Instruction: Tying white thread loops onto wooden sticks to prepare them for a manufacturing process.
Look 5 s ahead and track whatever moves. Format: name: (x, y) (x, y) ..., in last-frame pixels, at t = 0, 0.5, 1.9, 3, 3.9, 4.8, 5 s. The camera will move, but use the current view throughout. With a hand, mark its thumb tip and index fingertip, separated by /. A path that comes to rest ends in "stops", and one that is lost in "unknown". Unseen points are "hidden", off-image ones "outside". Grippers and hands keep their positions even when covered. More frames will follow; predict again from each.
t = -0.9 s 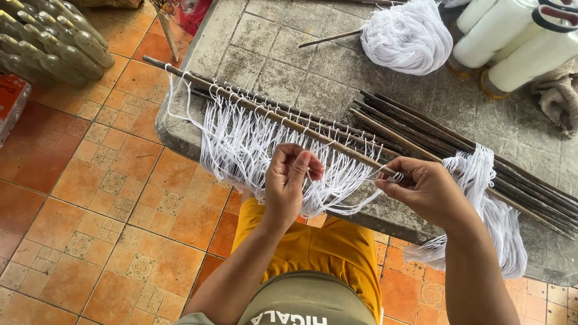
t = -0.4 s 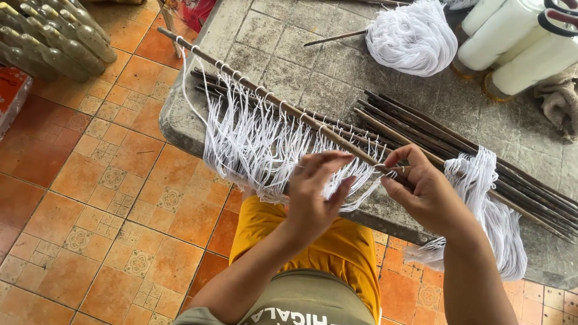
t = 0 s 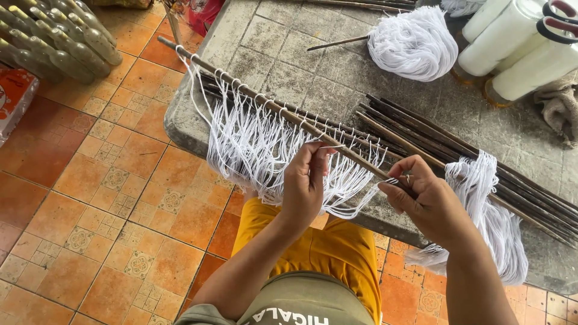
wooden stick with white thread loops: (284, 113) (308, 84) (255, 97) (260, 97) (280, 118) (284, 125) (285, 124)
left hand: (323, 155)/(334, 154) (276, 206)/(281, 196) (349, 177)/(350, 180) (336, 184)/(341, 202) (322, 208)/(318, 162) (300, 170)/(257, 125) (287, 167)/(249, 125)
right hand: (384, 190)/(393, 183) (406, 175)/(418, 173) (371, 184)/(373, 176) (405, 166)/(391, 161) (432, 167)/(417, 166) (424, 165)/(409, 169) (423, 165)/(410, 168)

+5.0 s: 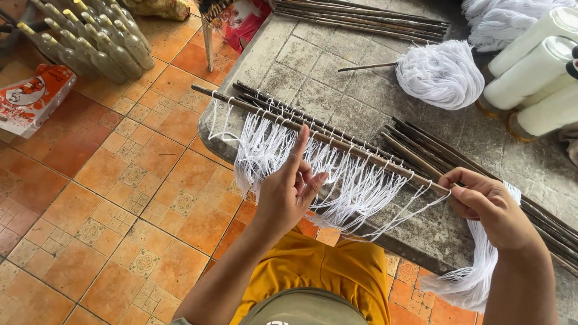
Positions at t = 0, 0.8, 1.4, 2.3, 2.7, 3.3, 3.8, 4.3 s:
wooden stick with white thread loops: (321, 137) (325, 140) (326, 139) (287, 249) (333, 161) (335, 141) stops
left hand: (326, 178)/(300, 134) (307, 165)/(288, 129) (275, 144)/(248, 112) (231, 198)/(257, 193) (297, 149)/(304, 143) (263, 114)/(274, 98) (282, 131)/(289, 112) (316, 149)/(322, 127)
right hand: (457, 189)/(442, 191) (454, 190)/(439, 196) (456, 189)/(439, 196) (504, 290)/(492, 285) (442, 234)/(444, 214) (427, 186)/(423, 183) stops

